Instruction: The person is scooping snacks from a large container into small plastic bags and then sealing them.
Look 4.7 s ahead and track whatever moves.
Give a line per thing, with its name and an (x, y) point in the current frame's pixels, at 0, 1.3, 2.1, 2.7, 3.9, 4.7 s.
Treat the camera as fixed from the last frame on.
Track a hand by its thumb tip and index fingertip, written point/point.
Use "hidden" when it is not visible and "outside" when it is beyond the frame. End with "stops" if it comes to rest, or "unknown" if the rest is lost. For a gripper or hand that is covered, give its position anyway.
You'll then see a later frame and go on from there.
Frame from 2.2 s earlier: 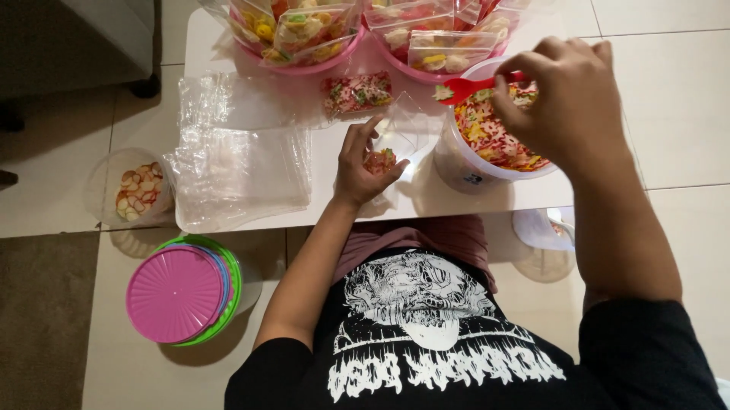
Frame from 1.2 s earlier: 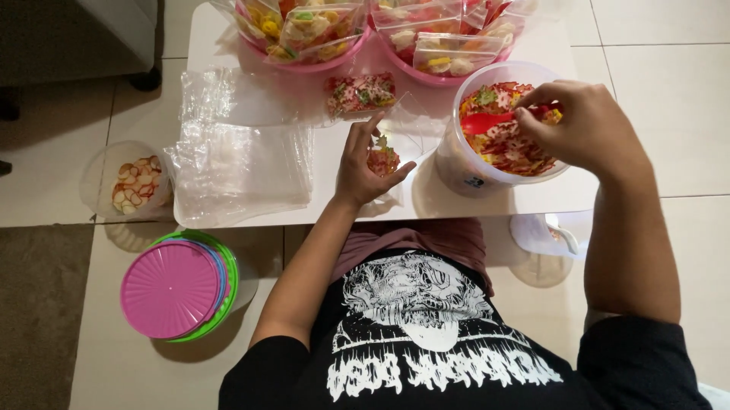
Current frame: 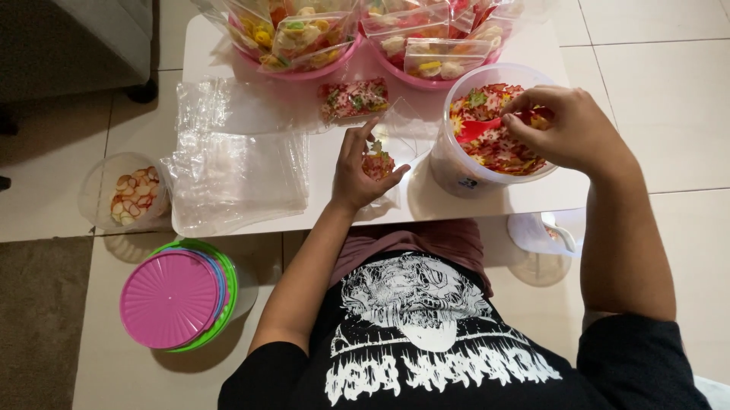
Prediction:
red plastic spoon: (502, 122) (494, 125) (494, 130) (493, 95) (501, 118) (482, 86)
right hand: (514, 121)/(508, 112) (507, 123)/(504, 110) (504, 131)/(503, 116) (500, 94)/(507, 89) (511, 115)/(516, 104) (490, 78)/(498, 75)

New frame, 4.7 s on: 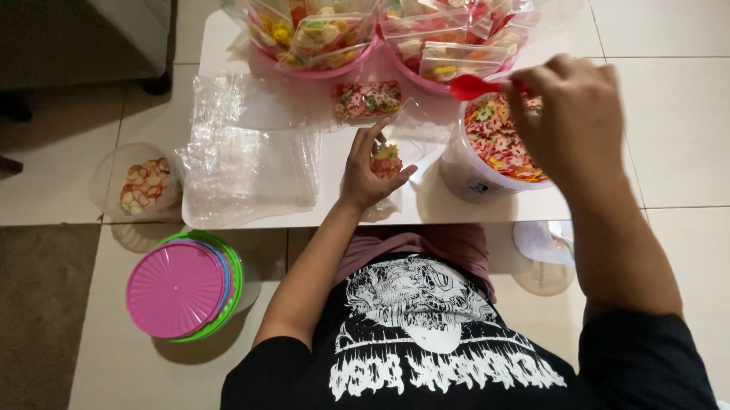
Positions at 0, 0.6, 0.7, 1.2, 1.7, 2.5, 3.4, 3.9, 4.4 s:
red plastic spoon: (500, 88) (509, 125) (509, 125) (510, 120) (506, 124) (513, 126) (509, 99) (523, 92) (506, 133)
right hand: (508, 81)/(515, 78) (521, 124)/(524, 113) (520, 122)/(523, 112) (519, 118)/(521, 108) (516, 122)/(520, 111) (523, 117)/(530, 107) (518, 95)/(526, 90) (532, 83)/(541, 84) (519, 131)/(523, 123)

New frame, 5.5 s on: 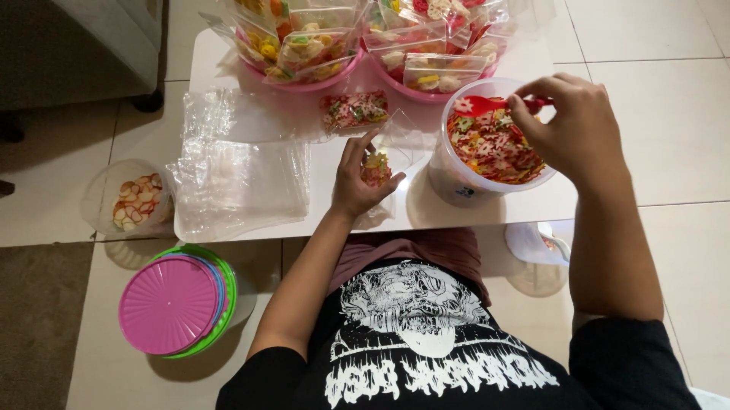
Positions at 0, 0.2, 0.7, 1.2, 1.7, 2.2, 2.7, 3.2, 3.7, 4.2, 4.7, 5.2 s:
red plastic spoon: (505, 105) (466, 110) (512, 131) (585, 100) stops
large clear tub of colorful snacks: (490, 142) (490, 142) (490, 142) (513, 134) (560, 114) stops
small clear zip bag of snacks: (384, 161) (384, 161) (378, 155) (372, 152) (370, 148) (387, 131) (401, 129) (386, 134) (389, 143) (388, 145) (389, 144) (391, 135)
left hand: (405, 177)/(379, 131) (403, 177)/(379, 130) (404, 175)/(367, 124) (401, 169)/(360, 123) (402, 165)/(358, 123) (380, 137)/(370, 113) (367, 144)/(363, 119) (379, 157)/(378, 132) (379, 156)/(381, 139) (380, 158)/(382, 134) (380, 160)/(384, 134) (368, 134)/(378, 134)
right hand: (515, 101)/(522, 93) (467, 102)/(473, 102) (519, 137)/(521, 127) (472, 166)/(484, 152) (518, 134)/(535, 131) (385, 156)/(391, 138) (391, 150)/(397, 143) (384, 163)/(390, 147) (388, 161)/(391, 155) (384, 162)/(391, 155) (385, 158)/(390, 154) (382, 170)/(389, 153)

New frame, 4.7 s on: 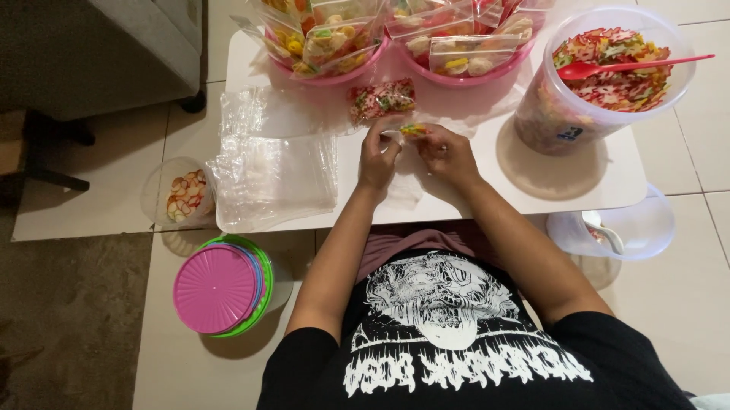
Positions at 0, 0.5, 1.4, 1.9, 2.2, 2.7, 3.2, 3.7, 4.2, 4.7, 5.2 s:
small clear zip bag of snacks: (412, 131) (413, 122) (419, 112) (389, 119) (389, 119) (390, 121) (393, 120) (398, 119) (419, 137) (420, 130) (427, 130)
left hand: (403, 148)/(406, 121) (389, 122)/(399, 122) (399, 147)/(396, 110) (419, 138)/(398, 120) (422, 144)/(401, 120) (415, 144)/(400, 127) (423, 151)/(405, 119) (421, 150)/(408, 138) (433, 160)/(422, 131) (430, 165)/(419, 126) (427, 156)/(415, 126)
right hand: (408, 146)/(413, 141) (406, 158)/(413, 140) (408, 151)/(419, 138) (421, 142)/(423, 128) (423, 141)/(420, 128) (422, 141)/(422, 134) (420, 145)/(421, 133) (411, 152)/(422, 128) (412, 164)/(417, 141) (419, 156)/(422, 141) (417, 158)/(428, 140)

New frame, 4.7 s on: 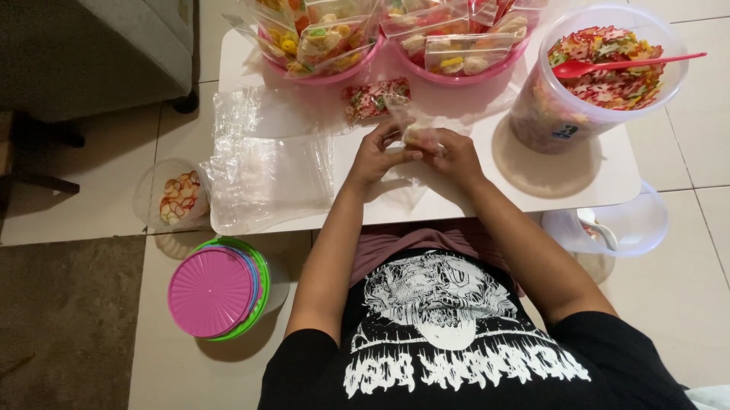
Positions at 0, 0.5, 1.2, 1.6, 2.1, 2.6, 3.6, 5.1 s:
red plastic spoon: (624, 64) (624, 64) (624, 64) (624, 64) (624, 64) (624, 64) (624, 64) (519, 110)
small clear zip bag of snacks: (416, 129) (423, 129) (428, 115) (435, 110) (419, 112) (418, 118) (403, 131) (406, 145)
left hand: (426, 163)/(415, 125) (424, 154)/(411, 125) (376, 130)/(384, 107) (380, 133)/(387, 108) (383, 132)/(388, 108) (393, 140)/(392, 109) (441, 162)/(398, 109) (434, 159)/(403, 109)
right hand: (416, 155)/(419, 140) (414, 156)/(424, 139) (415, 140)/(423, 131) (417, 139)/(429, 130) (409, 150)/(423, 137) (414, 150)/(424, 133) (410, 180)/(417, 152) (526, 121)/(536, 102)

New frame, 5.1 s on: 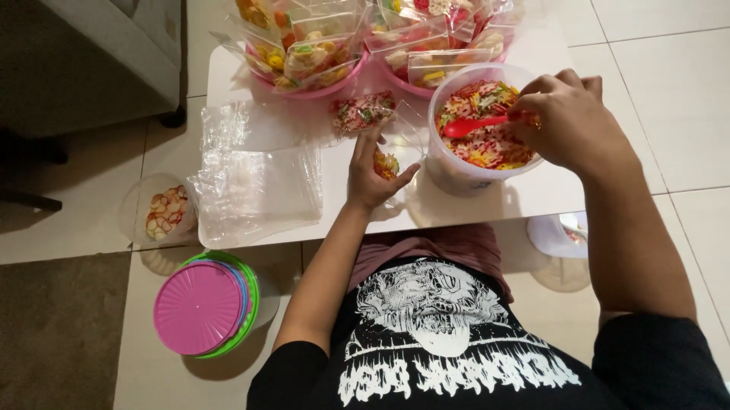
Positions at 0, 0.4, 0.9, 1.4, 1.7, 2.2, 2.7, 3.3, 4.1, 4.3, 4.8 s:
red plastic spoon: (497, 121) (524, 83) (490, 116) (492, 118) (485, 120) (487, 123) (457, 97) (480, 121) (480, 92) (450, 96) (478, 125)
right hand: (505, 130)/(513, 113) (537, 77)/(547, 73) (503, 119)/(502, 106) (507, 122)/(505, 106) (498, 124)/(496, 109) (500, 124)/(497, 116) (463, 93)/(470, 87) (490, 129)/(486, 111) (483, 90)/(496, 86) (454, 86)/(471, 89) (480, 124)/(489, 110)

